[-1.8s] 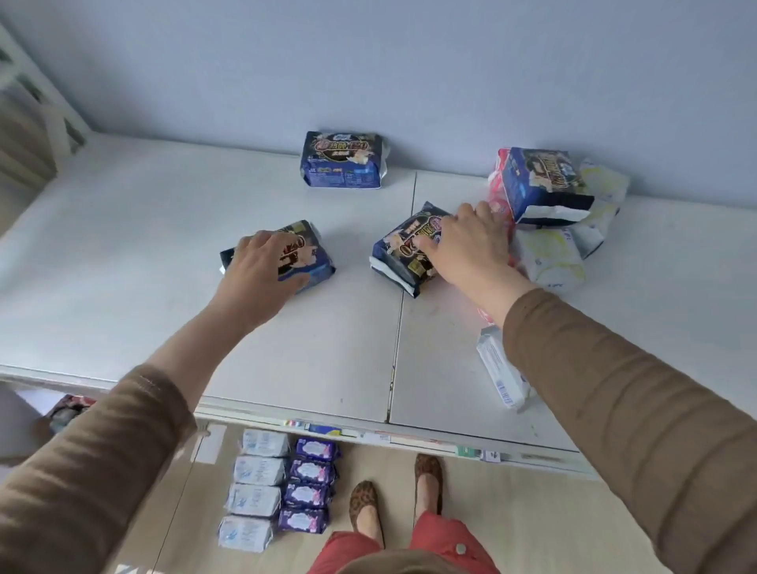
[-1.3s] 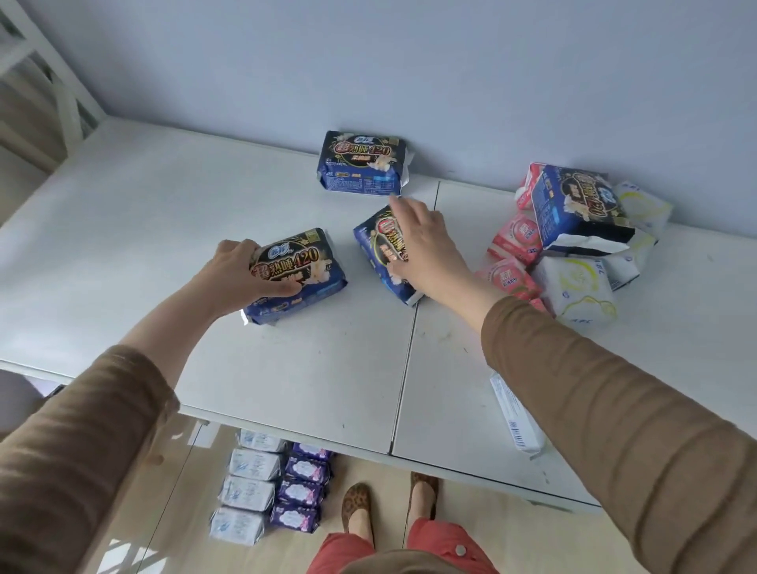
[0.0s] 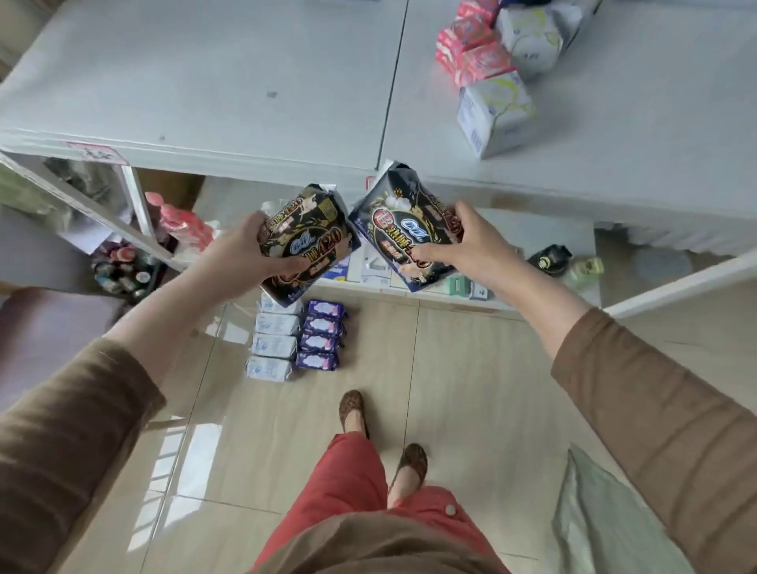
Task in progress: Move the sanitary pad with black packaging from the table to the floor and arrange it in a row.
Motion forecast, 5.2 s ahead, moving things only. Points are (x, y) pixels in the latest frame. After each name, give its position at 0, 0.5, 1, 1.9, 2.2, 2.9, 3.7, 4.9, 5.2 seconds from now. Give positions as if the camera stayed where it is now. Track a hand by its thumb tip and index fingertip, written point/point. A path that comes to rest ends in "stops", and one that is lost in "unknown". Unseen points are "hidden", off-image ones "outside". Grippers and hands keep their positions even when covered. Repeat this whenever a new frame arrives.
black sanitary pad pack: (306, 241) (299, 319) (351, 333) (369, 314) stops
black sanitary pad pack: (405, 226) (379, 340) (375, 367) (365, 337) stops
left hand: (310, 268)/(275, 235) (284, 336)/(281, 312) (337, 342)/(343, 325) (359, 319)/(364, 302) (353, 318)/(363, 306) (344, 333)/(350, 317) (333, 324)/(340, 291) (377, 28)/outside outside
right hand: (409, 252)/(434, 225) (385, 360)/(405, 335) (383, 382)/(390, 364) (377, 346)/(376, 330) (374, 345)/(374, 328) (376, 356)/(381, 342) (396, 336)/(403, 322) outside outside

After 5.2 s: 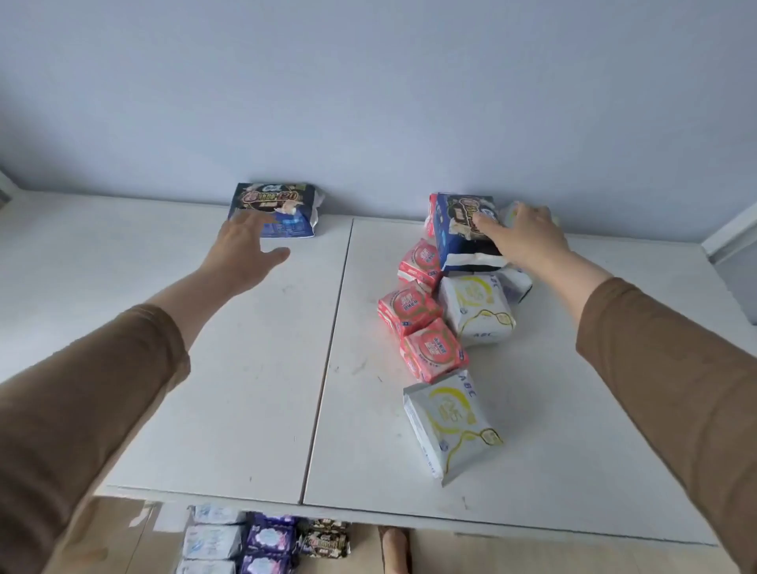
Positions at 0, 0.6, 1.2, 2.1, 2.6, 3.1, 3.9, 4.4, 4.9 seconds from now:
black sanitary pad pack: (276, 208) (283, 216) (283, 272) outside outside outside (319, 573) stops
black sanitary pad pack: (467, 231) (447, 226) (428, 296) outside outside outside outside stops
left hand: (284, 250)/(271, 218) (281, 217)/(244, 178) (273, 302)/(249, 272) outside outside outside/(313, 571) outside/(298, 559) outside outside
right hand: (474, 216)/(514, 216) (431, 222)/(462, 205) (421, 307)/(448, 276) outside outside outside outside outside outside

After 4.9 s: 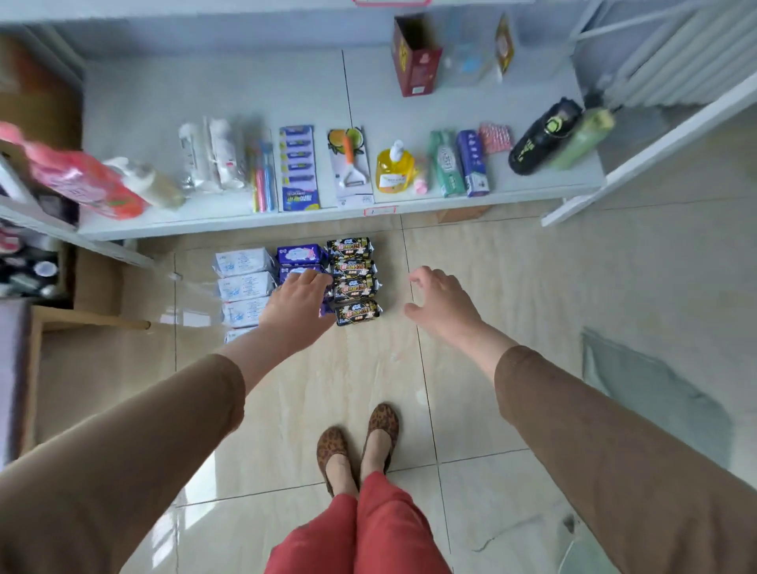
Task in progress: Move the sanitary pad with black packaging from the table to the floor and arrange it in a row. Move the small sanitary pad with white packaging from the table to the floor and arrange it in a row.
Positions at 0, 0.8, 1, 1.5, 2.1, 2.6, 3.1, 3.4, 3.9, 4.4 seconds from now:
small white ABC pad pack: outside outside outside outside outside outside outside outside (537, 245) (425, 290)
small white ABC pad pack: hidden outside outside outside outside outside outside outside (445, 217) (400, 259)
left hand: (335, 313)/(329, 279) outside outside outside outside outside outside outside (466, 234)/(430, 201) (397, 271)/(390, 241)
right hand: (408, 304)/(413, 278) outside outside outside outside outside outside outside (544, 270)/(547, 221) (428, 305)/(436, 280)

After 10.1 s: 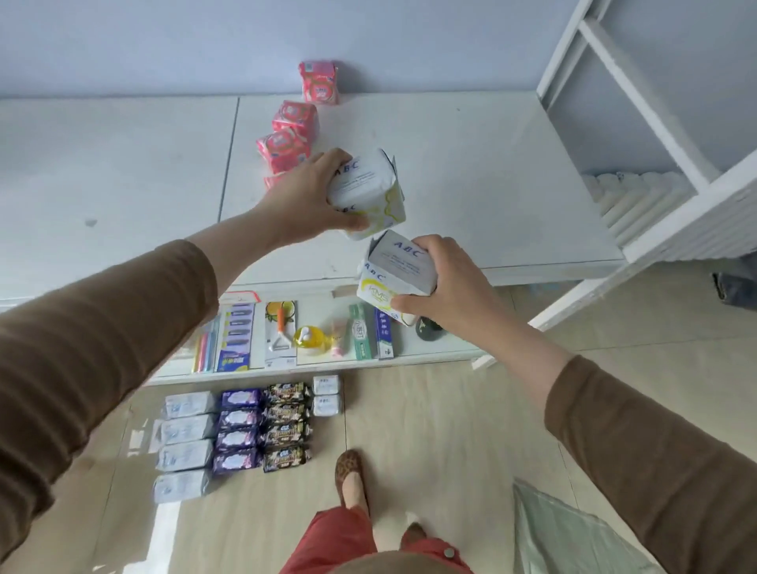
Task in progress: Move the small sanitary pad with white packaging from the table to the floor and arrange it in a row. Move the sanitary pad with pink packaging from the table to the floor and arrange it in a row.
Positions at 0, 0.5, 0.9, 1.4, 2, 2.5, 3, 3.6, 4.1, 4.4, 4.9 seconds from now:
small white ABC pad pack: (396, 276) (390, 462) (350, 472) (333, 441) (328, 427) stops
small white ABC pad pack: (367, 193) (307, 427) (281, 483) (318, 484) (329, 457) (328, 452) stops
left hand: (364, 226)/(351, 173) (309, 462)/(295, 400) (272, 511)/(272, 461) (308, 500)/(311, 470) (320, 469)/(319, 448) (321, 465)/(315, 445) (311, 481)/(308, 457) (283, 478)/(285, 443) (337, 399)/(332, 359) (306, 311)/(297, 276) (254, 203)/(239, 182)
right hand: (394, 301)/(412, 253) (395, 493)/(399, 429) (357, 497)/(366, 457) (337, 456)/(340, 432) (336, 441)/(335, 419) (331, 435)/(341, 423) (343, 445)/(348, 433) (334, 473)/(338, 448) (404, 388)/(405, 363) (367, 286)/(369, 264) (290, 180)/(302, 166)

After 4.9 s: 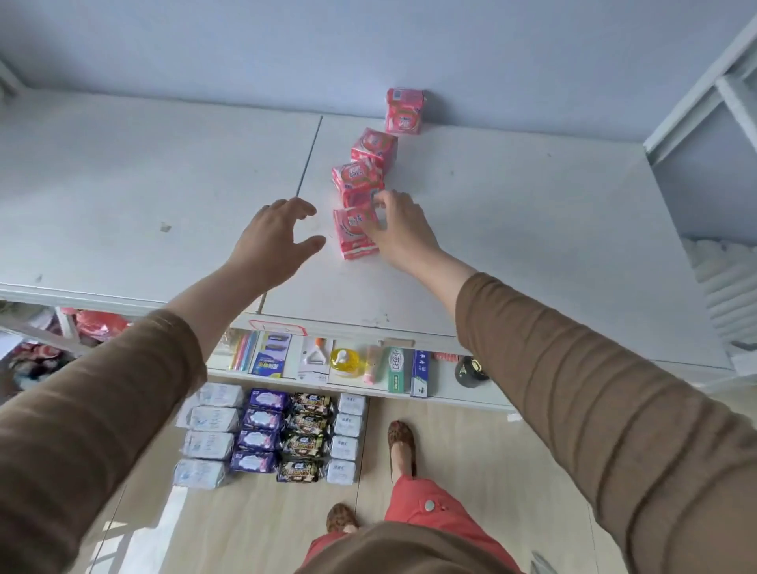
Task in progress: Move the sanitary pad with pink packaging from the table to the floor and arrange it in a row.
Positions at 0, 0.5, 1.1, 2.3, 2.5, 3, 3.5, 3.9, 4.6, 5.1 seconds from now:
small pink pad pack: (356, 231) (357, 236) (384, 278) (401, 486) (394, 463) (380, 430) (376, 424) (378, 434) stops
small pink pad pack: (357, 182) (360, 183) (352, 217) (374, 447) (379, 429) (382, 407) (380, 406) (379, 413) stops
left hand: (321, 238)/(311, 213) (353, 172)/(332, 160) (360, 237)/(347, 206) (376, 457)/(370, 442) (376, 438)/(376, 420) (379, 416)/(380, 397) (378, 409)/(376, 397) (363, 443)/(366, 427) (390, 466)/(390, 427) (372, 317)/(370, 282)
right hand: (361, 218)/(375, 202) (350, 245)/(361, 218) (369, 296)/(386, 237) (392, 492)/(410, 472) (388, 471)/(402, 455) (379, 441)/(386, 424) (382, 434)/(387, 419) (394, 465)/(399, 448) (423, 478)/(426, 462) (420, 312)/(422, 299)

